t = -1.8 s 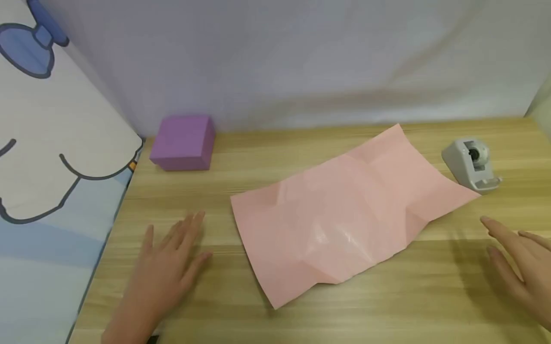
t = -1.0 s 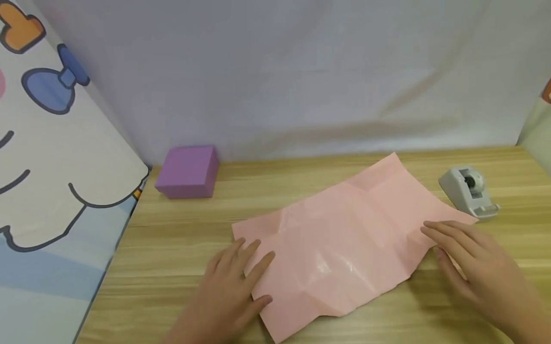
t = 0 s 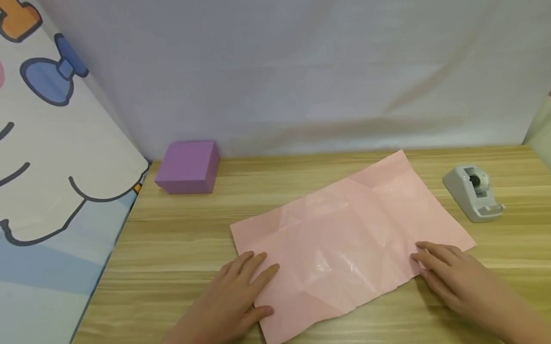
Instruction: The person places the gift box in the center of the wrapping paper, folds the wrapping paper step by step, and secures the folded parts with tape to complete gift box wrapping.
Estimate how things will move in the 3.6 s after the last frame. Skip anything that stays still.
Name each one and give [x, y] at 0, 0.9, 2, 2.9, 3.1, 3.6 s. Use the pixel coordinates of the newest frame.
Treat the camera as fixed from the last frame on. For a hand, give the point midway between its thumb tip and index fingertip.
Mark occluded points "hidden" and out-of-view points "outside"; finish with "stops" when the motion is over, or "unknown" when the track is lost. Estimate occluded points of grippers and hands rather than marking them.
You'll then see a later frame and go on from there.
pink wrapping paper: [342, 245] [329, 257] [327, 257] [328, 253] [326, 252] [324, 250]
left hand: [272, 280] [274, 288] [272, 282] [256, 249] [251, 245] [255, 256]
right hand: [401, 258] [367, 280] [374, 261] [342, 229] [322, 211] [254, 174]

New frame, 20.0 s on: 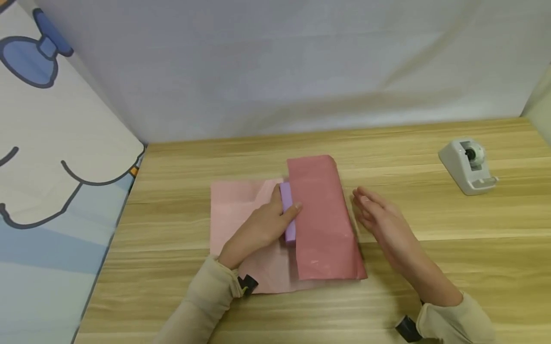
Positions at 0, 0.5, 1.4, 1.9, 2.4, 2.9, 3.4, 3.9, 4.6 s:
pink wrapping paper: [306, 229] [307, 229] [305, 230] [304, 230] [306, 227] [313, 224] [316, 221] [316, 223] [312, 226]
left hand: [286, 191] [285, 191] [221, 195] [217, 225] [235, 206] [273, 196] [295, 194] [304, 206] [320, 201]
right hand: [347, 191] [335, 196] [320, 205] [320, 204] unknown

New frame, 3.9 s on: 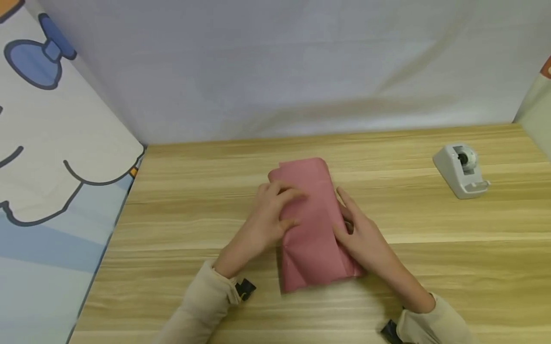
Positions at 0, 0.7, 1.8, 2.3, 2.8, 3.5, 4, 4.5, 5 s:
left hand: [299, 207] [315, 202] [323, 194] [324, 195] [327, 199] [278, 206] [313, 197] [302, 191] [287, 189]
right hand: [327, 201] [320, 205] [320, 205] [324, 206] [322, 213] [320, 213] [318, 207] [326, 201] [323, 203]

